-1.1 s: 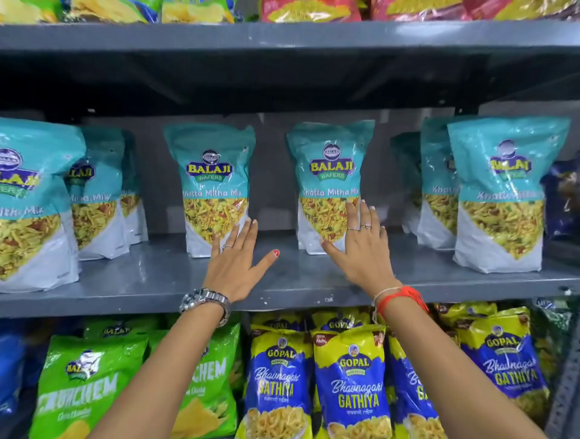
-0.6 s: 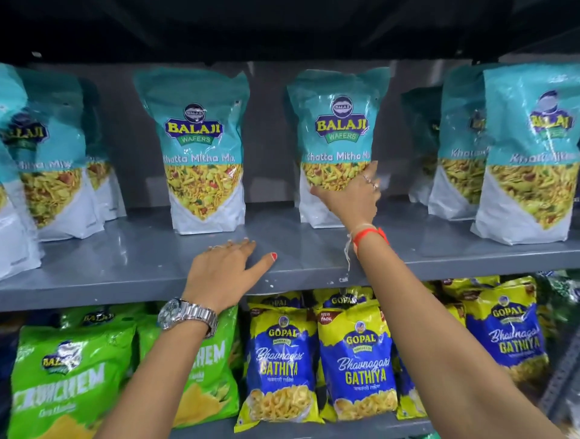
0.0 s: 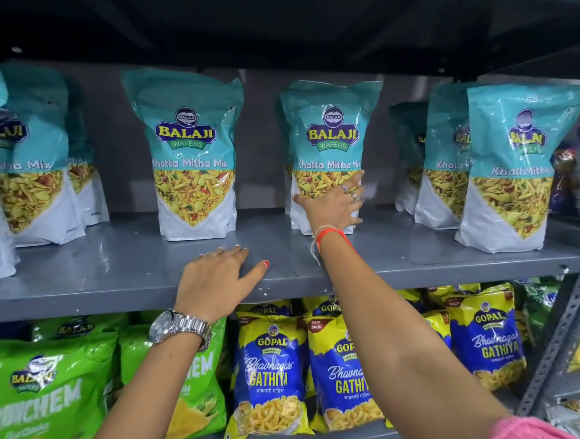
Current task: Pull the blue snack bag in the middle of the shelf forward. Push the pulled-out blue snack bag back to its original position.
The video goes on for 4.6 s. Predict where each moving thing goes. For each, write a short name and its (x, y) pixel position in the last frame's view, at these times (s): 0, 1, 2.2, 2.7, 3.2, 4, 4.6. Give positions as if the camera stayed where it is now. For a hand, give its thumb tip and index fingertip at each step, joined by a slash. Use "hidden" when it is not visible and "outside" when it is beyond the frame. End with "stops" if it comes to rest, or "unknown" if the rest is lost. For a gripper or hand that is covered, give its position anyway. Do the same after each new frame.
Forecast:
teal Balaji Khatta Mitha Mix bag: (330, 156) (346, 159) (356, 161) (357, 159) (355, 158) (351, 162) (351, 162)
teal Balaji Khatta Mitha Mix bag: (190, 156) (190, 156) (190, 156) (190, 156) (190, 156) (177, 156) (181, 156)
left hand: (268, 262)/(252, 243) (266, 262)/(250, 247) (264, 261)/(248, 253) (264, 260)/(247, 253) (259, 263)/(242, 256) (64, 290)/(67, 279) (69, 290)/(71, 280)
right hand: (293, 193)/(363, 175) (309, 205)/(384, 180) (315, 209)/(401, 181) (317, 209)/(402, 182) (305, 212)/(397, 179) (129, 194)/(222, 177) (142, 201)/(228, 179)

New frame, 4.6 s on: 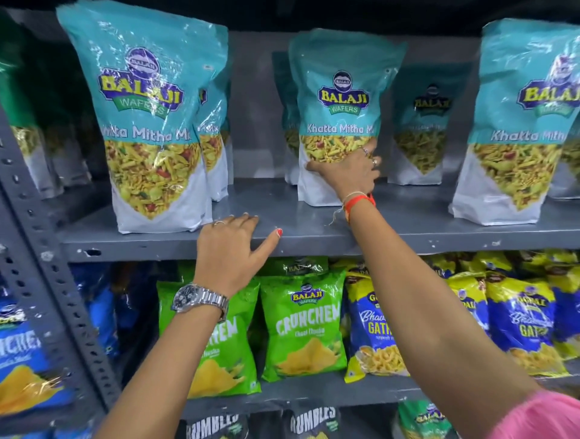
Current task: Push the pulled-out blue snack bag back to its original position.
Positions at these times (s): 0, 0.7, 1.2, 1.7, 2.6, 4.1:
teal Balaji Khatta Mitha Mix bag: (342, 119) (359, 120) stops
left hand: (278, 234)/(255, 229) (280, 232)/(256, 225) (280, 232)/(256, 229) (278, 232)/(256, 227) (279, 232)/(257, 226) (321, 177)/(318, 185)
right hand: (304, 162)/(376, 143) (312, 174)/(402, 149) (310, 181)/(404, 150) (313, 182)/(405, 150) (309, 188)/(400, 148) (381, 157)/(387, 167)

